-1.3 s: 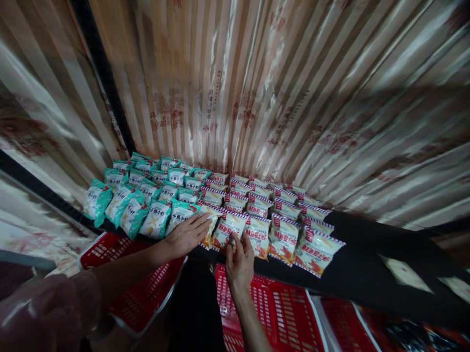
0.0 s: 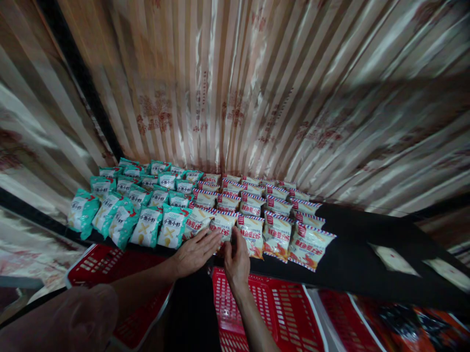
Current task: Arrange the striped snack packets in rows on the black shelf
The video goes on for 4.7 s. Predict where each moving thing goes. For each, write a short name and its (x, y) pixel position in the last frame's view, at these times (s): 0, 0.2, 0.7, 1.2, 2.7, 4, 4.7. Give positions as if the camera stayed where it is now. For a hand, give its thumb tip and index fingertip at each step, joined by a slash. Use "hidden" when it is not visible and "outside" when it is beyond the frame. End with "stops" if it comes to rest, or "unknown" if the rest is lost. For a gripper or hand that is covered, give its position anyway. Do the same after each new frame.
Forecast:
left hand: (210, 252)/(221, 244) (208, 252)/(219, 244) (208, 251)/(219, 243) (209, 250)/(219, 243) (230, 218)/(227, 210) stops
right hand: (230, 243)/(234, 228) (236, 235)/(238, 223) (232, 209)/(234, 201) (228, 210)/(229, 203) (231, 190)/(234, 185) (233, 178)/(234, 176) (227, 176)/(231, 178)

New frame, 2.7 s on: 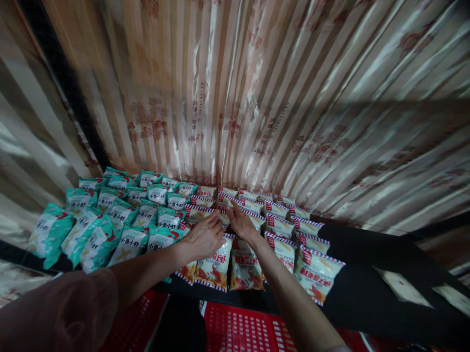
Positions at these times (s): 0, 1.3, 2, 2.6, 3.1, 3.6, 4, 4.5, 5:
striped red and cream snack packet: (214, 264) (211, 261) (208, 258) (206, 256) (207, 256) (207, 255) (211, 259) (222, 271) (235, 277)
left hand: (226, 241)/(223, 231) (225, 241)/(221, 233) (225, 239)/(220, 233) (224, 239)/(220, 233) (224, 239)/(221, 231) (225, 239)/(221, 231) (224, 240)/(221, 232) (223, 239)/(219, 235) (228, 297)/(236, 288)
right hand: (228, 207)/(230, 201) (230, 193)/(231, 190) (223, 190)/(227, 192) (222, 191)/(226, 187) (222, 191)/(225, 188) (224, 191)/(224, 189) (234, 189)/(231, 188) (263, 267)/(266, 249) (248, 290)/(263, 269)

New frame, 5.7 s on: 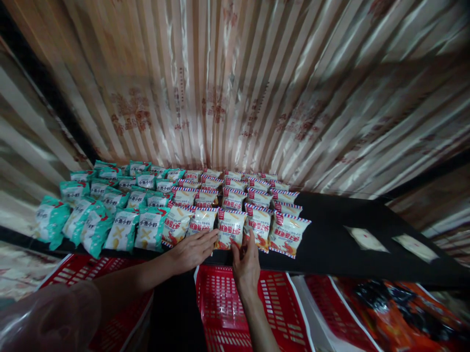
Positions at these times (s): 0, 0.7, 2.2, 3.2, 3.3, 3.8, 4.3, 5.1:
left hand: (209, 253)/(215, 248) (220, 233)/(228, 227) (227, 219)/(228, 221) stops

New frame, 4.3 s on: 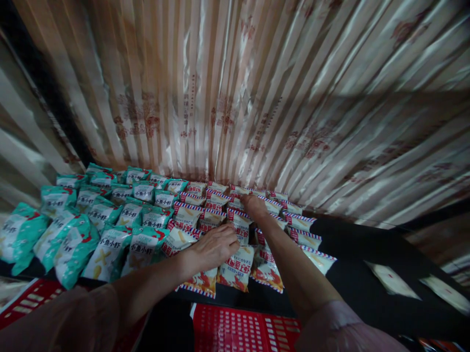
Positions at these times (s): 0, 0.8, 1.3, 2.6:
left hand: (236, 247)/(235, 248) (236, 247)/(234, 248) (235, 246)/(234, 248) (232, 243)/(239, 238)
right hand: (244, 201)/(243, 202) (239, 195)/(241, 194) (237, 193)/(241, 191) (285, 237)/(279, 224)

